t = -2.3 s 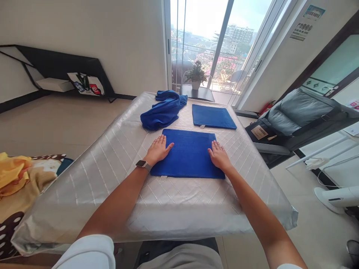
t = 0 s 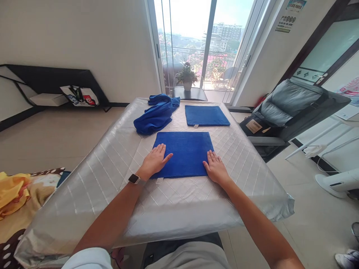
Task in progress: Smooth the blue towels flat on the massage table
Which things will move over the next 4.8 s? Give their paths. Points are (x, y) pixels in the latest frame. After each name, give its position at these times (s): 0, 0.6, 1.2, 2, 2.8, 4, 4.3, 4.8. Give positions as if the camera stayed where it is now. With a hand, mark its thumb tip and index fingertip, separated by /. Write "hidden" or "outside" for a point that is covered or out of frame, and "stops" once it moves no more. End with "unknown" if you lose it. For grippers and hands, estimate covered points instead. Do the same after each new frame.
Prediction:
left hand: (172, 155)/(166, 146) (207, 165)/(205, 154) (172, 171)/(167, 158) (172, 172)/(167, 158) (212, 152)/(206, 143) (166, 151)/(159, 144) (166, 151)/(158, 144) (190, 154)/(188, 147)
right hand: (204, 161)/(207, 152) (205, 162)/(207, 153) (204, 161)/(207, 152) (201, 153)/(203, 145) (204, 153)/(204, 144) (201, 143)/(205, 137) stops

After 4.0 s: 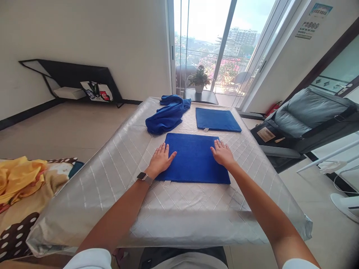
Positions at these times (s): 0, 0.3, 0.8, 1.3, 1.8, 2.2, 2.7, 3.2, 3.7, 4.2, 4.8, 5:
blue microfiber towel: (192, 158) (192, 158) (192, 158) (192, 158) (192, 158) (192, 158) (192, 158) (192, 158) (192, 158) (193, 158) (194, 154) (196, 143)
left hand: (175, 153)/(168, 145) (175, 153)/(168, 145) (199, 158)/(197, 151) (210, 148)/(204, 141) (177, 144)/(170, 138) (178, 146)/(170, 138) (186, 145)/(180, 137) (207, 141)/(202, 136) (170, 132)/(170, 136) (169, 135)/(169, 136) (173, 127)/(170, 125) (171, 118)/(168, 117)
right hand: (211, 148)/(215, 142) (210, 147)/(215, 141) (210, 146)/(215, 141) (211, 147)/(215, 141) (210, 147)/(214, 141) (210, 141)/(214, 136) (210, 142)/(213, 137) (211, 142)/(212, 137) (215, 140)/(215, 135) (217, 134)/(218, 138) (215, 132)/(219, 131) (223, 123)/(226, 121)

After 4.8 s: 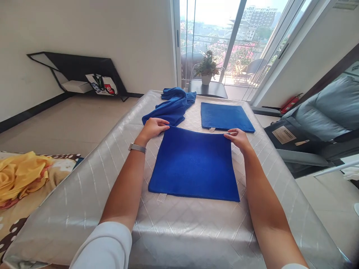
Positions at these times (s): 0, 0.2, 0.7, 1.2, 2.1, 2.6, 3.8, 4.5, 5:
blue microfiber towel: (195, 163) (196, 154) (205, 134) (215, 126) hidden (214, 135) hidden hidden (202, 162)
left hand: (172, 128)/(169, 125) (168, 118)/(165, 116) (154, 94)/(154, 94) (132, 78)/(132, 74) (87, 82)/(100, 71) (110, 78)/(121, 77) (20, 56)/(58, 51) (77, 79)/(92, 68) (174, 127)/(174, 127)
right hand: (222, 134)/(227, 132) (233, 124)/(237, 121) (276, 107)/(285, 97) (325, 96)/(325, 87) outside/(358, 94) (345, 97)/(321, 96) outside outside (234, 133)/(232, 130)

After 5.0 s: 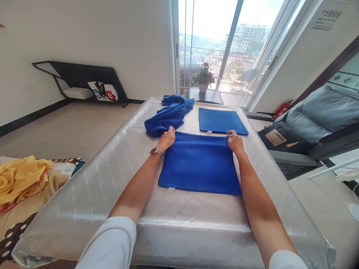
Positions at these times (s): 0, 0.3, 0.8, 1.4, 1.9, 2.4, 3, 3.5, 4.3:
left hand: (174, 130)/(174, 131) (175, 132)/(174, 132) (174, 134)/(173, 131) (171, 134)/(172, 134) (172, 131)/(174, 132) (174, 136)/(175, 136) (225, 148)/(222, 142) (181, 142)/(175, 136) (179, 143)/(174, 137)
right hand: (229, 135)/(227, 133) (227, 138)/(225, 135) (226, 138)/(223, 137) (226, 139)/(225, 137) (220, 145)/(219, 139) (219, 145)/(219, 139) (219, 147)/(218, 139) (220, 145)/(220, 139) (218, 153)/(222, 145)

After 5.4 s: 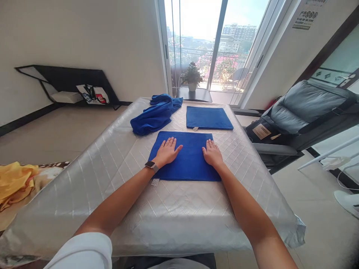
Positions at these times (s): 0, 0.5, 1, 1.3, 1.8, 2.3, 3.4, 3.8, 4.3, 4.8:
left hand: (181, 147)/(176, 140) (170, 150)/(162, 143) (170, 152)/(163, 143) (169, 151)/(162, 143) (212, 160)/(210, 149) (167, 171)/(162, 157) (207, 182)/(205, 165) (164, 189)/(164, 171) (162, 191)/(162, 173) (197, 177)/(201, 163)
right hand: (203, 147)/(207, 141) (204, 147)/(208, 140) (205, 160)/(209, 151) (204, 160)/(208, 151) (207, 161)/(208, 152) (204, 161)/(209, 152) (206, 178)/(210, 165) (205, 178)/(210, 166) (201, 154)/(206, 146) (203, 154)/(207, 146)

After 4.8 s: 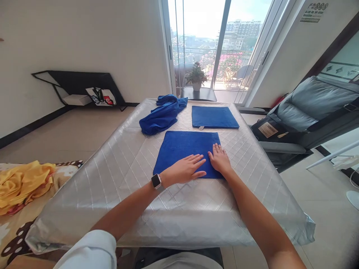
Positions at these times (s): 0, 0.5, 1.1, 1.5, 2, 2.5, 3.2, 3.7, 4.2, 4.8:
left hand: (205, 174)/(208, 161) (201, 155)/(197, 146) (160, 141)/(160, 138) (161, 143)/(162, 139) (160, 143)/(161, 138) (213, 146)/(214, 143) (174, 144)/(170, 137) (176, 144)/(170, 137) (175, 144)/(169, 137) (220, 138)/(219, 135)
right hand: (210, 152)/(214, 145) (209, 152)/(213, 145) (211, 151)/(215, 145) (210, 142)/(214, 136) (210, 143)/(214, 137) (212, 144)/(214, 137) (210, 143)/(214, 137) (210, 138)/(214, 133) unknown

